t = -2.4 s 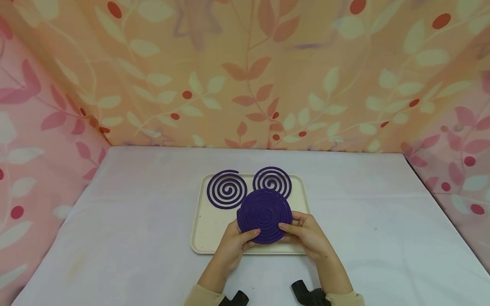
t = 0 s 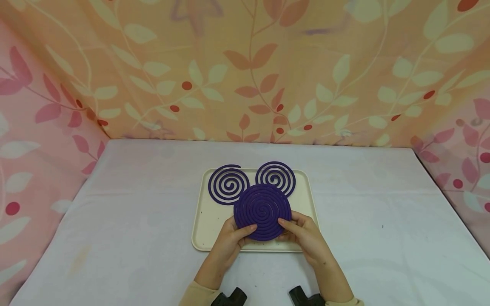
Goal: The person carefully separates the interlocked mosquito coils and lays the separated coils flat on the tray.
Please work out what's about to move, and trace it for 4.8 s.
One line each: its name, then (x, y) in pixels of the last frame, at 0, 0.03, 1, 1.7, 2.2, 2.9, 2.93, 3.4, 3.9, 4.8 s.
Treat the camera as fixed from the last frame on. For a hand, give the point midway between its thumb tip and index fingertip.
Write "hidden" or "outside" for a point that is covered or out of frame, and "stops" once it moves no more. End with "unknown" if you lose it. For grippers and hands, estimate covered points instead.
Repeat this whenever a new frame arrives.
right hand: (275, 220) (275, 220) (277, 219) (282, 215) stops

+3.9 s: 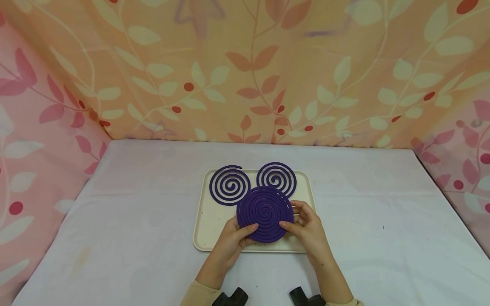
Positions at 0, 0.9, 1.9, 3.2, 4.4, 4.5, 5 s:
left hand: (257, 220) (255, 220) (256, 224) (249, 209) (251, 211) stops

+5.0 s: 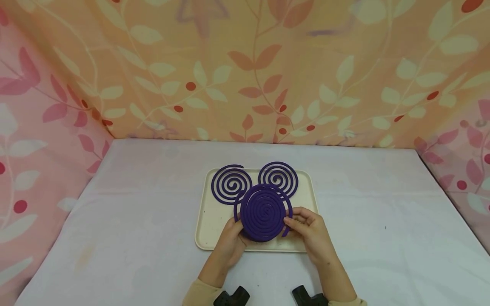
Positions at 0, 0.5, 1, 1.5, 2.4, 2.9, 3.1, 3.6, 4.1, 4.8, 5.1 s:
purple spiral mosquito coil: (262, 213) (263, 208) (267, 214) (268, 219) (266, 217) (263, 213) (263, 213) (256, 207) (256, 208) (251, 213) (235, 217)
purple spiral mosquito coil: (265, 212) (266, 208) (270, 214) (270, 219) (268, 217) (266, 213) (266, 213) (262, 213) (268, 213) (275, 222) (278, 220)
left hand: (253, 213) (252, 215) (253, 214) (254, 216) (252, 213) (249, 210) (248, 209) (243, 205) (241, 204) (237, 207) (224, 207)
right hand: (284, 219) (285, 217) (292, 212) (291, 213) (290, 212) (289, 210) (288, 210) (284, 212) (288, 212) (290, 213) (293, 212)

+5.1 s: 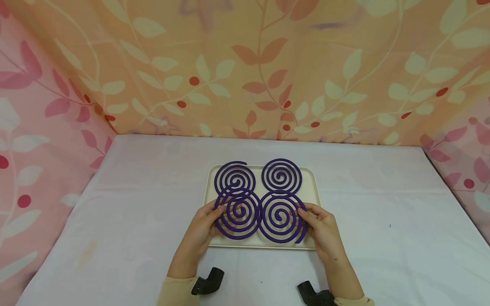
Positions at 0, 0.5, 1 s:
purple spiral mosquito coil: (238, 213) (231, 220) (229, 219)
left hand: (227, 204) (219, 209) (210, 207)

